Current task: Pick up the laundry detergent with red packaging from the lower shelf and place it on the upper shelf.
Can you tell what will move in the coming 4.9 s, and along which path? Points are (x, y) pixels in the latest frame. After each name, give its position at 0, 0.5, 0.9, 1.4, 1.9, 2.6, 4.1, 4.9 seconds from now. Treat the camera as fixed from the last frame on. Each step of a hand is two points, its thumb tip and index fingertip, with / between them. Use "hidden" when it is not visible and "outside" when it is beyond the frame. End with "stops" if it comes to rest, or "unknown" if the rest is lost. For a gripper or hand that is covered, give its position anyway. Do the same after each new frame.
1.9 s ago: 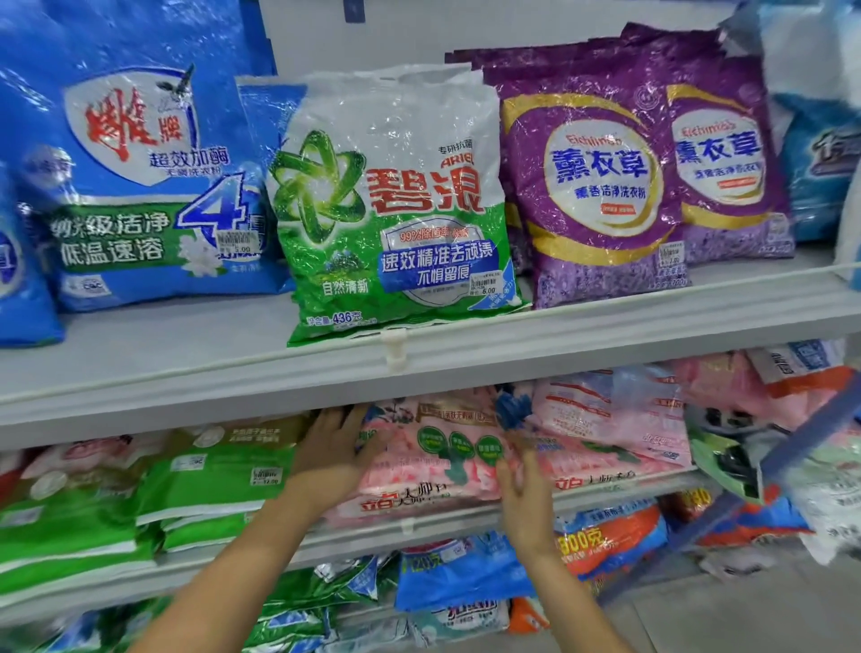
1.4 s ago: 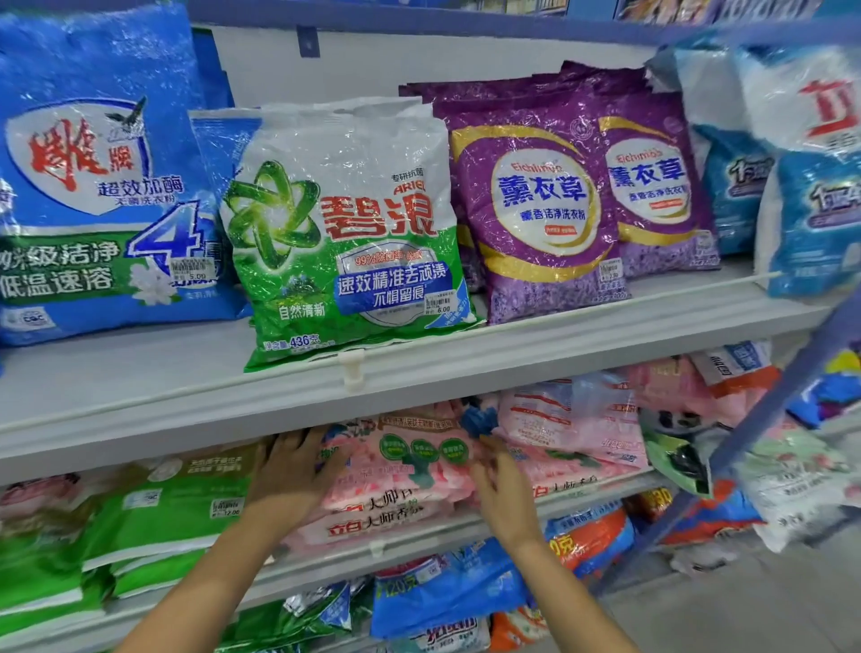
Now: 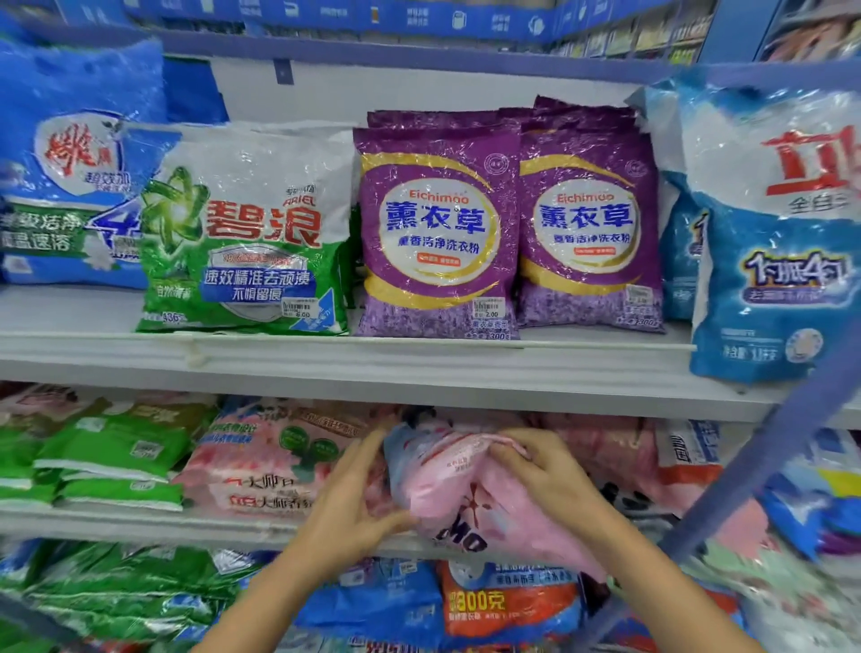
pink and blue OMO detergent bag: (482, 495) (410, 514) (321, 573) (188, 529) (177, 480) (222, 349) (28, 318) outside
left hand: (434, 521)/(399, 420) (329, 555)/(350, 380) (286, 518)/(315, 418) (167, 357)/(144, 396) (7, 288)/(41, 292) (47, 259)/(71, 251) outside unknown
right hand: (488, 445)/(469, 443) (445, 392)/(426, 411) (350, 409)/(322, 434) (328, 545)/(335, 463) (407, 415)/(374, 447) (311, 84)/(286, 141) (186, 60)/(133, 94) outside

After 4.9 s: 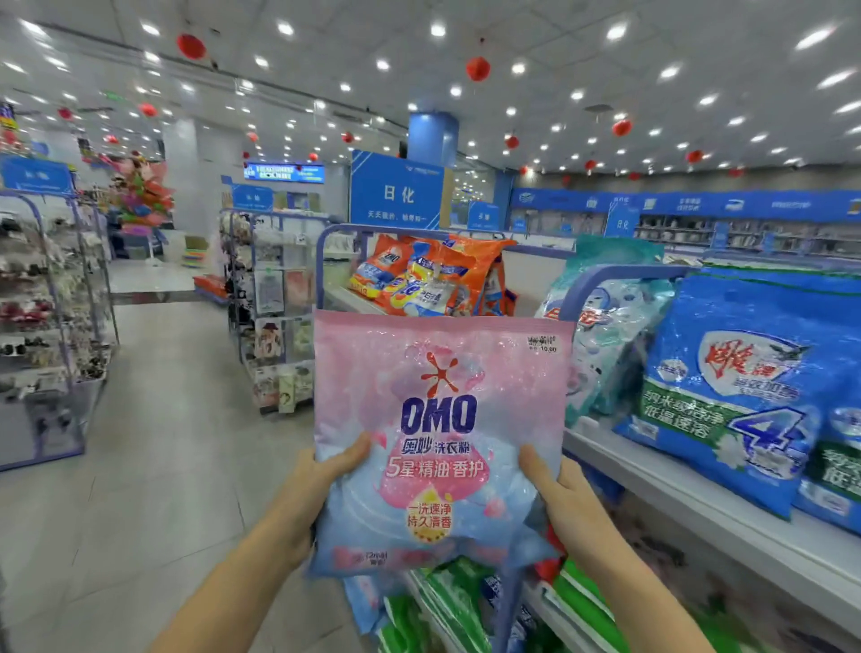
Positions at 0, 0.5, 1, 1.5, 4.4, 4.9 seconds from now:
pink and blue OMO detergent bag: (439, 442) (395, 326) (441, 299) (489, 305) (497, 307) hidden
left hand: (371, 443)/(383, 440) (352, 338)/(362, 354) (413, 303)/(418, 314) (463, 309)/(471, 299) unknown
right hand: (516, 453)/(496, 460) (448, 338)/(445, 338) (448, 339)/(469, 312) (475, 319)/(509, 304) (524, 619)/(509, 571) unknown

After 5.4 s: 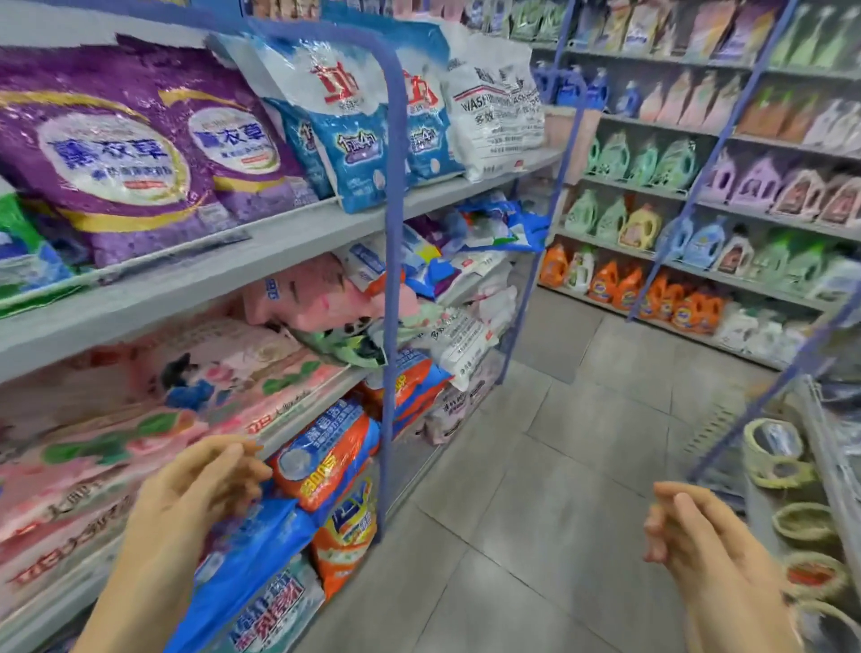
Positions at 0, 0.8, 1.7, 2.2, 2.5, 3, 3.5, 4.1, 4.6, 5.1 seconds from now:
red OMO detergent bag: (365, 265) (365, 265) (411, 241) (454, 230) (486, 224) (481, 195) (414, 219) (288, 162) (195, 185) hidden
left hand: (237, 447)/(258, 452) (312, 321)/(326, 316) (326, 335)/(340, 329) (353, 297)/(363, 297) (438, 296)/(417, 288) (469, 220)/(434, 222) (400, 233)/(372, 215) (296, 200)/(234, 195) (268, 222)/(175, 231) unknown
right hand: (673, 491)/(649, 488) (464, 262)/(462, 260) (417, 242)/(420, 240) (461, 197)/(461, 194) (497, 164)/(496, 169) (517, 114)/(502, 124) (358, 128)/(363, 136) outside outside unknown

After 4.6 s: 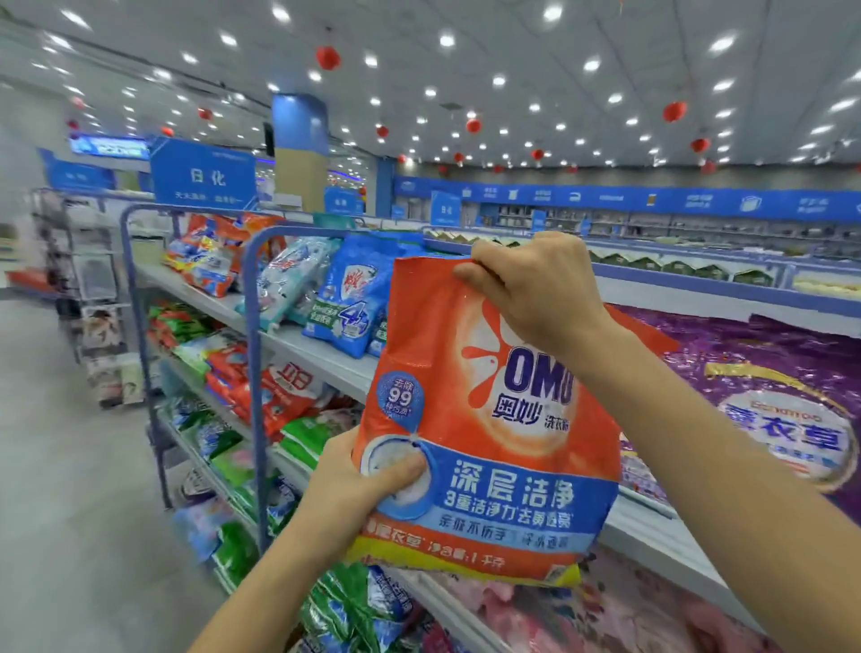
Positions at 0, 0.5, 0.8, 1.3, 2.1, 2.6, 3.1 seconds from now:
red OMO detergent bag: (498, 424) (143, 367) (26, 337) (40, 311) (95, 268) (132, 239) (167, 230)
left hand: (433, 466)/(431, 435) (76, 419)/(76, 410) outside outside (46, 252)/(68, 271) (103, 233)/(119, 244) (153, 225)/(159, 230)
right hand: (457, 257)/(496, 276) (235, 319)/(259, 302) (106, 330)/(110, 350) (91, 293)/(83, 311) (125, 257)/(126, 270) (152, 237)/(148, 249) (175, 228)/(174, 237)

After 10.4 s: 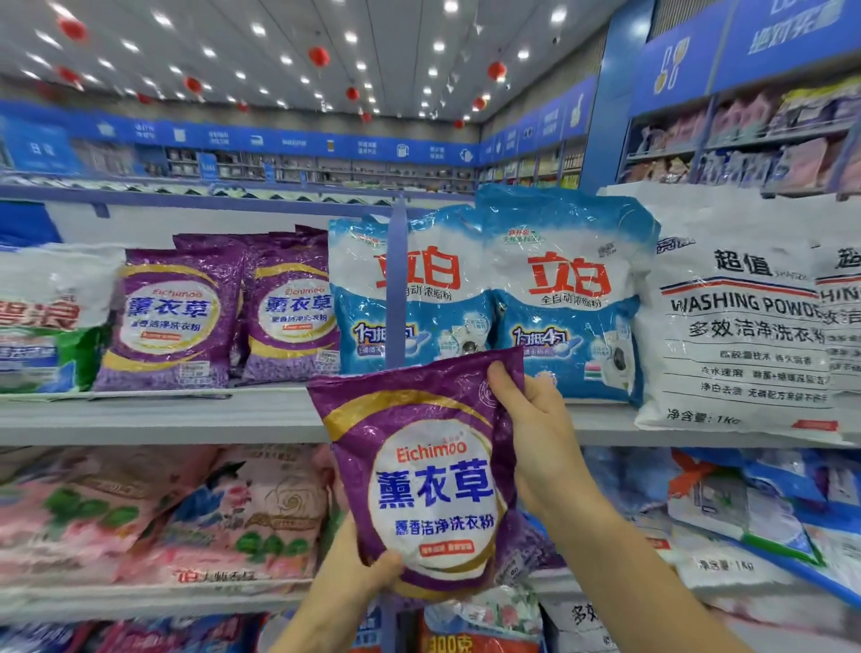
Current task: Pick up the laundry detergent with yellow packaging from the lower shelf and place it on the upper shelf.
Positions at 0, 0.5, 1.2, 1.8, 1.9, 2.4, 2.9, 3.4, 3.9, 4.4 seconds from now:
purple lavender detergent bag: (430, 478) (416, 479) (327, 444) (186, 351) (179, 323) (196, 309) (204, 281) (261, 290) (269, 310) (281, 320)
left hand: (432, 588)/(412, 497) (395, 545)/(383, 473) (308, 522)/(310, 469) (170, 429)/(172, 384) (166, 395)/(173, 357) (128, 204)/(71, 139) (253, 157)/(233, 187) (306, 181)/(308, 190) (260, 245)/(251, 222) (276, 406)/(278, 326)
right hand: (479, 362)/(461, 399) (385, 355)/(412, 368) (271, 315)/(295, 335) (261, 307)/(281, 282) (245, 311)/(254, 314) (246, 257)/(228, 285) (219, 304)/(255, 281) (286, 321)/(305, 305) (312, 315)/(331, 319) (332, 292)/(343, 290)

